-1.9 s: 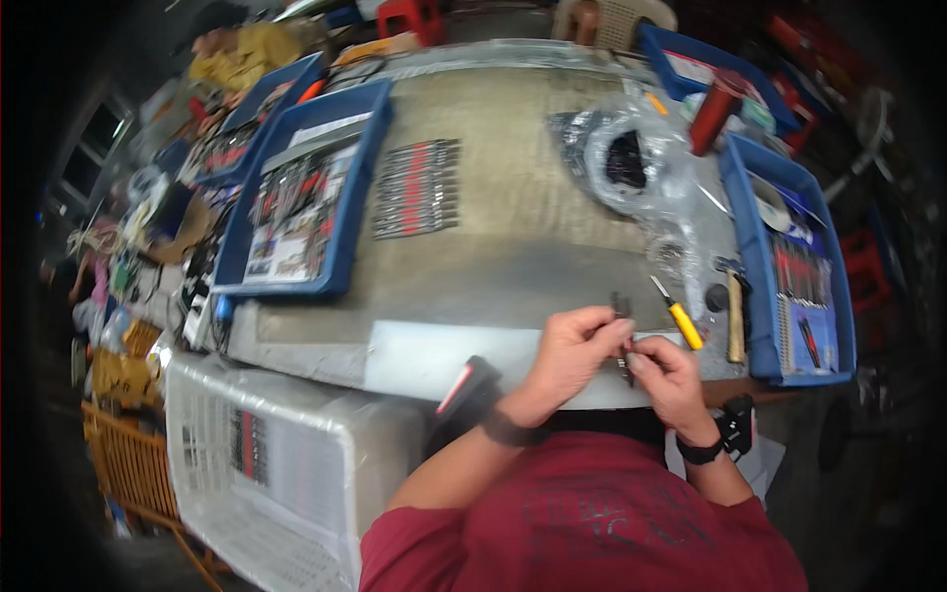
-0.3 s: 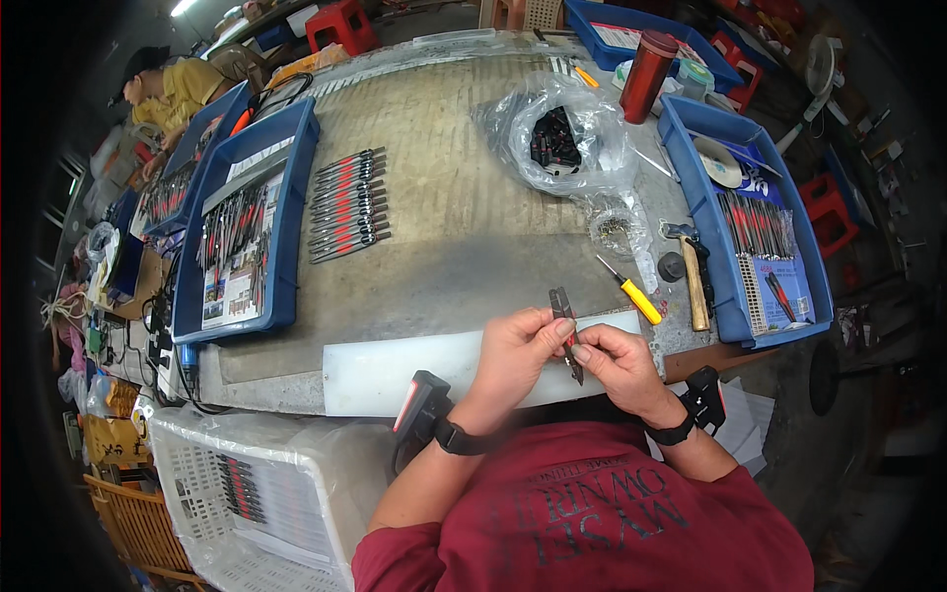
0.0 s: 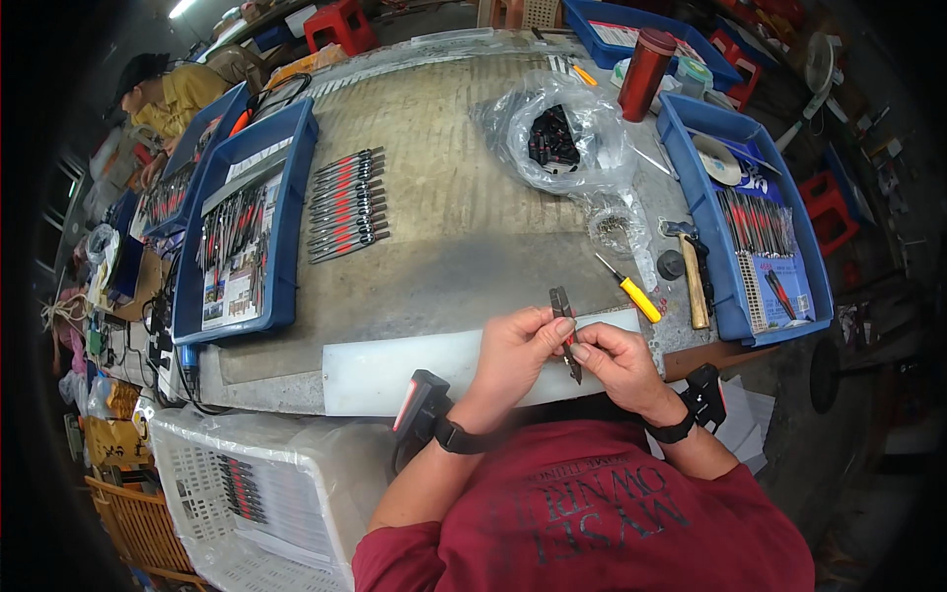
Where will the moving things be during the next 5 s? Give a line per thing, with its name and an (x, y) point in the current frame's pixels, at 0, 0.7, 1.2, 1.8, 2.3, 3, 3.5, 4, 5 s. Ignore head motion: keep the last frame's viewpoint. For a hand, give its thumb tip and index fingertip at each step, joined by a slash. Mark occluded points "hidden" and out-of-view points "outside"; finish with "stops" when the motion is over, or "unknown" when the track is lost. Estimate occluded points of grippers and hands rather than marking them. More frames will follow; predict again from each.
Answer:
metal drawing compass with red trim: (567, 336) (565, 334) (558, 324) (557, 325) (564, 342) (556, 328) (562, 340) (573, 363) (569, 309)
left hand: (567, 321)/(574, 328) (565, 316)/(566, 336) (559, 302)/(559, 318) (557, 299)/(563, 306) (569, 321)/(567, 338) (560, 302)/(565, 310) (571, 321)/(563, 338) (582, 366)/(565, 379) (568, 318)/(566, 303)
right hand: (573, 349)/(564, 348) (569, 346)/(558, 347) (565, 336)/(551, 338) (561, 334)/(554, 336) (601, 307)/(591, 315) (596, 309)/(587, 321) (598, 306)/(589, 317) (588, 342)/(591, 345) (583, 288)/(585, 309)

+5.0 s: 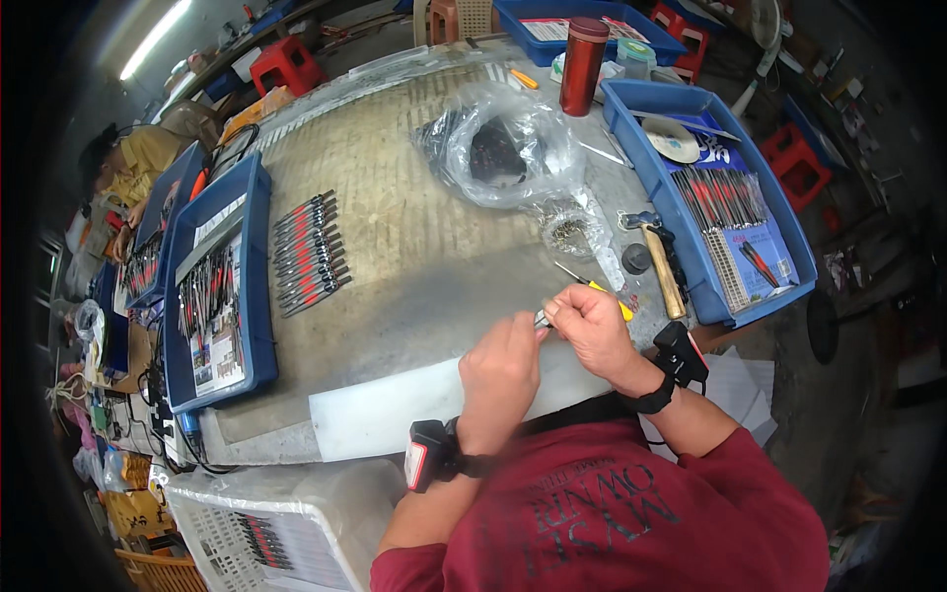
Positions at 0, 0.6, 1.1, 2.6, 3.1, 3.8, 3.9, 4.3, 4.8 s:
metal drawing compass with red trim: (534, 326) (510, 322) (501, 320) (539, 350) (542, 360) (549, 368) stops
small black plastic compass cap: hidden hidden (492, 153) (562, 336) (563, 351) (562, 364) stops
left hand: (535, 333)/(530, 320) (511, 334)/(503, 322) (503, 333)/(495, 322) (535, 366)/(527, 349) (543, 372)/(537, 353) (545, 380)/(542, 364) stops
right hand: (545, 302)/(551, 322) (487, 161)/(492, 158) (494, 153)/(507, 156) (577, 323)/(574, 319) (576, 342)/(572, 330) (571, 369)/(568, 349) stops

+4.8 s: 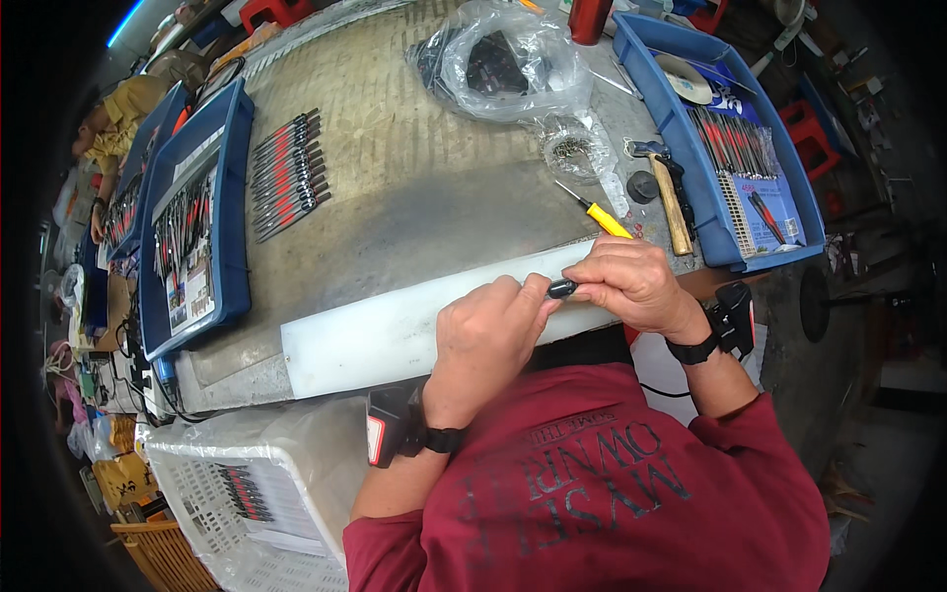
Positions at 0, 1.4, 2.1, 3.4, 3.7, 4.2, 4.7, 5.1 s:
metal drawing compass with red trim: (546, 292) (525, 267) stops
small black plastic compass cap: (561, 289) (543, 260) stops
left hand: (544, 308)/(539, 283) (520, 283)/(511, 274) stops
right hand: (572, 296)/(572, 277) (596, 165)/(593, 159) (574, 167)/(574, 159) (573, 161)/(568, 152) (582, 162)/(579, 155) (599, 158)/(597, 154) (591, 164)/(592, 160) (592, 163)/(595, 161)

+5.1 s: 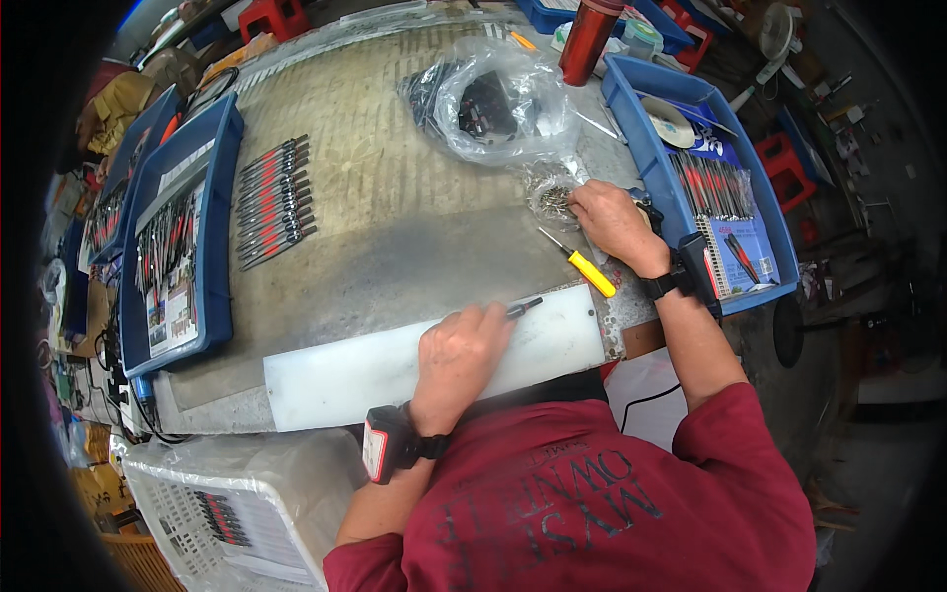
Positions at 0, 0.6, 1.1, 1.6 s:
right hand: (574, 207)/(577, 205) (576, 208)/(578, 206) (583, 206)/(586, 202) (581, 231)/(588, 233)

